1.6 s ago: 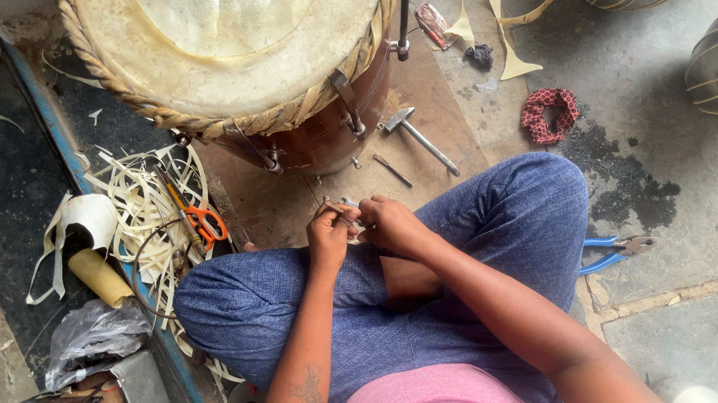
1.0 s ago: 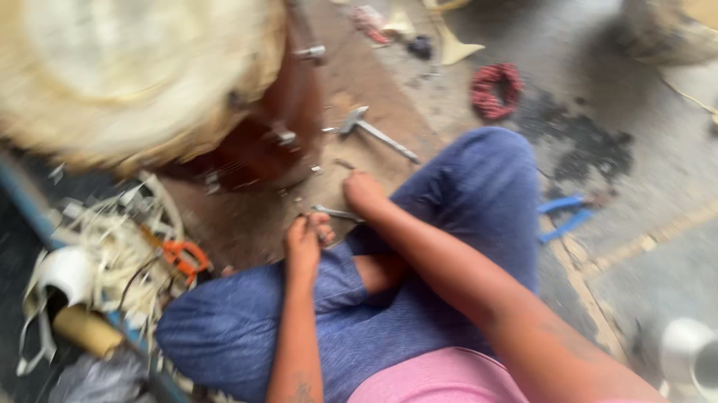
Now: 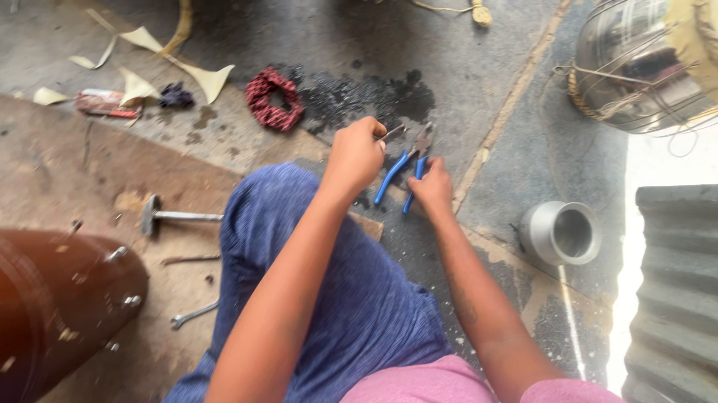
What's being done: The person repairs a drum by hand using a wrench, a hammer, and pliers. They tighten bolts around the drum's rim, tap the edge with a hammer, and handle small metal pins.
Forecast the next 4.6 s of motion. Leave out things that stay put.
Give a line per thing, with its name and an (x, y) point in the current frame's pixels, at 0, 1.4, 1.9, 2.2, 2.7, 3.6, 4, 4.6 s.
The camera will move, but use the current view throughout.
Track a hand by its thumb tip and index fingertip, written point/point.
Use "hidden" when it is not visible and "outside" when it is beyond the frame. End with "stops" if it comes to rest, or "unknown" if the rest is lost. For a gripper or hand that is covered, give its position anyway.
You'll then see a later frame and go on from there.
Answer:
small steel hammer: (179, 216) (179, 216) (178, 217) (202, 121) (415, 173) (425, 187) (462, 180) (504, 194)
blue-handled pliers: (408, 166) (405, 150) stops
dark metal hook bolt: (392, 132) hidden hidden hidden hidden hidden (392, 155) (455, 180)
left hand: (381, 141)/(382, 131) (380, 137)/(386, 142) (352, 145)/(357, 147) (386, 146)/(388, 146) (377, 150)/(378, 153) (372, 158)/(374, 157) (370, 152)/(369, 151) (439, 169)/(439, 171)
right hand: (414, 180)/(429, 168) (319, 115)/(323, 101) (199, 227)/(206, 220) (207, 140)/(196, 111) (424, 187)/(435, 185) (432, 207)/(436, 216) (450, 196)/(455, 200) (504, 206)/(489, 210)

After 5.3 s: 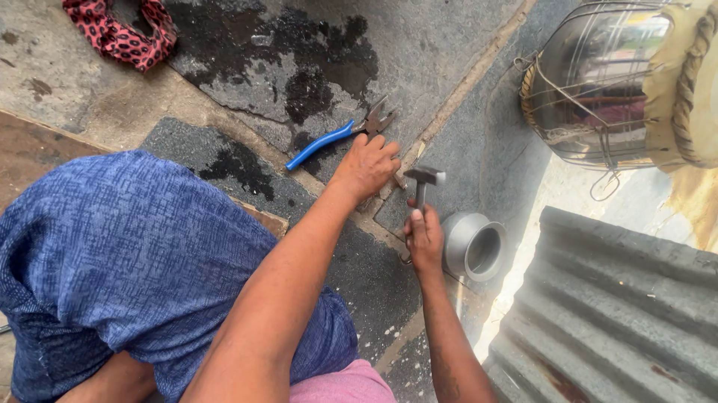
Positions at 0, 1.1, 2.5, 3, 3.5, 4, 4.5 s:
small steel hammer: (421, 196) (468, 212) (421, 204) (368, 317) stops
dark metal hook bolt: (399, 181) (401, 174) (402, 179) (546, 165) outside outside hidden
left hand: (388, 166)/(390, 169) (391, 163)/(387, 166) (391, 167)/(388, 166) (497, 181)/(495, 164) unknown
right hand: (417, 212)/(412, 204) (451, 218)/(439, 216) (415, 208)/(422, 214) (447, 219)/(452, 199) outside outside unknown

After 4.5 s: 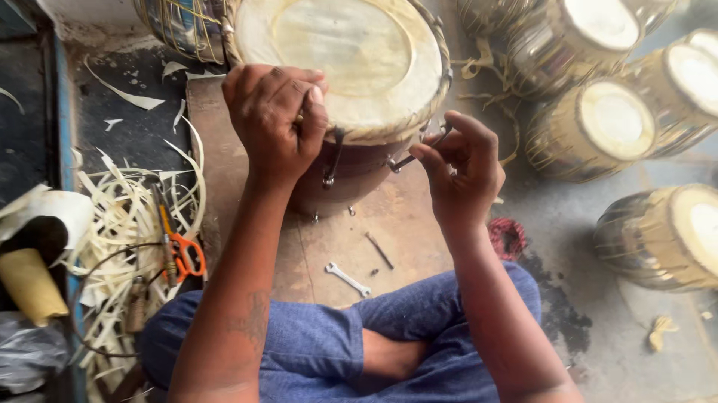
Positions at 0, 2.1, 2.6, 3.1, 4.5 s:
small steel hammer: outside outside outside (595, 261) hidden
dark metal hook bolt: (417, 152) hidden (408, 121) (422, 146) (413, 151)
right hand: (417, 148)/(453, 120) (579, 345)/(595, 335) outside/(535, 398) (603, 301)/(576, 284) (591, 183)/(588, 155)

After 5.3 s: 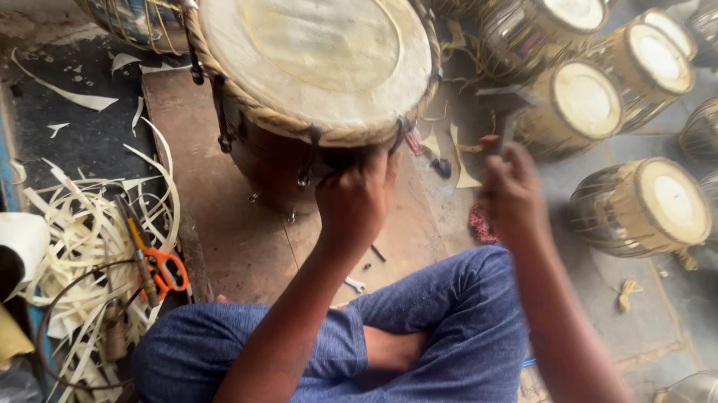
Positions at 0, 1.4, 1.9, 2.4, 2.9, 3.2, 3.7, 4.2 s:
brown wooden drum with skin head: (309, 87) (381, 44) (387, 43) (403, 39) (408, 34) (412, 30) stops
small steel hammer: (507, 129) (415, 204) stops
dark metal hook bolt: (399, 137) (447, 126) (452, 124) (456, 124) (457, 123) (458, 121) (453, 124) (451, 125)
small dark metal nut: (367, 266) (425, 209) (434, 209) (401, 150) (407, 150) (409, 148) (402, 149) (403, 150)
left hand: (396, 152)/(381, 154) (420, 111)/(442, 87) (428, 109)/(446, 85) (433, 106)/(448, 82) (435, 105)/(449, 82) (435, 105)/(452, 82) (428, 107)/(448, 82) (426, 107)/(447, 81)
right hand: (486, 166)/(482, 154) (415, 218)/(410, 195) (425, 210)/(423, 196) (382, 157)/(392, 147) (385, 154)/(407, 133) (386, 156)/(418, 127) (384, 153)/(418, 118) (389, 156)/(428, 116)

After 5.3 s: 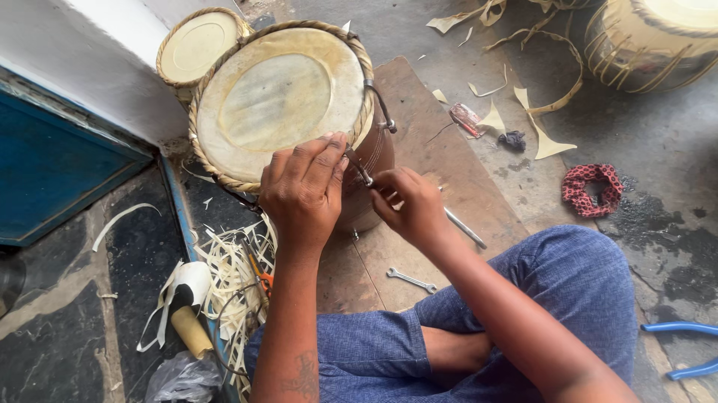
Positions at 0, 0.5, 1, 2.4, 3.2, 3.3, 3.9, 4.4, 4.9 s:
brown wooden drum with skin head: (294, 121) (297, 146) (272, 149) (288, 155) (286, 145) (284, 151) (288, 146) stops
silver open-ended wrench: (412, 280) (412, 280) (394, 261) (349, 238) (353, 241) (353, 238) (320, 246) (336, 271) (361, 237)
dark metal hook bolt: (358, 166) (356, 175) (280, 214) (305, 224) (305, 221) (305, 223) (310, 224) (313, 225) (318, 222)
small dark metal nut: (371, 186) (373, 194) (373, 194) (335, 229) (333, 229) (330, 230) (327, 232) (320, 239) (332, 234)
left hand: (346, 157)/(343, 136) (343, 165)/(341, 145) (163, 201)/(169, 179) (311, 205)/(299, 195) (311, 202)/(298, 191) (311, 202)/(298, 192) (312, 204)/(300, 193) (314, 205)/(302, 195) (317, 207)/(305, 196)
right hand: (368, 194)/(378, 181) (381, 223)/(390, 213) (400, 274)/(401, 265) (363, 239)/(364, 251) (355, 243)/(354, 257) (365, 236)/(367, 251) (314, 251)/(308, 246) (335, 283)/(332, 280) (377, 235)/(377, 251)

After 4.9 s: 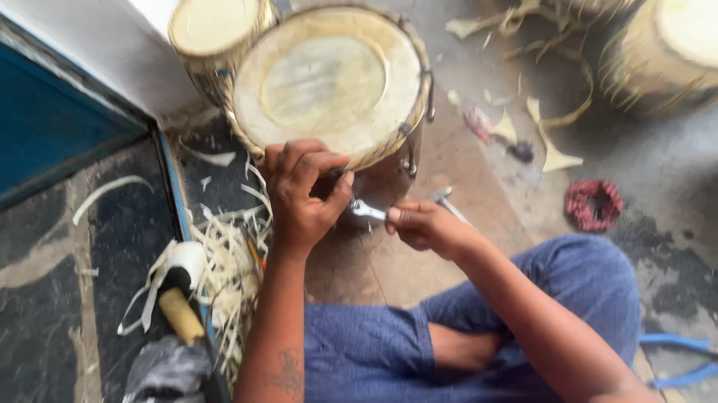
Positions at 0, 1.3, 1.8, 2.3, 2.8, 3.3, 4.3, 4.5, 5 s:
brown wooden drum with skin head: (332, 110) (337, 114) (328, 129) (326, 125) (327, 115) (324, 120) (336, 135) (341, 123) (337, 124)
silver open-ended wrench: (378, 215) (379, 224) (377, 253) (334, 235) (381, 219) (344, 232) (385, 272) (365, 240) (421, 230)
dark metal hook bolt: (349, 190) (348, 191) (339, 193) (340, 198) (345, 195) (344, 199) (308, 215) hidden hidden
small dark metal nut: (356, 207) (351, 208) (351, 208) (348, 213) (350, 214) (351, 214) (313, 230) hidden hidden
left hand: (347, 177)/(339, 164) (349, 173)/(331, 157) (345, 178)/(330, 168) (346, 179)/(328, 169) (352, 179)/(338, 170) (351, 180)/(337, 170) (313, 198)/(300, 182) (377, 188)/(359, 169) (387, 186)/(374, 174)
right hand: (392, 216)/(390, 232) (397, 233)/(386, 242) (369, 272)/(372, 261) (318, 246)/(318, 240) (390, 221)/(388, 237) (329, 245)/(326, 237) (379, 281)/(377, 281) (354, 252)/(354, 246) (424, 241)/(421, 255)

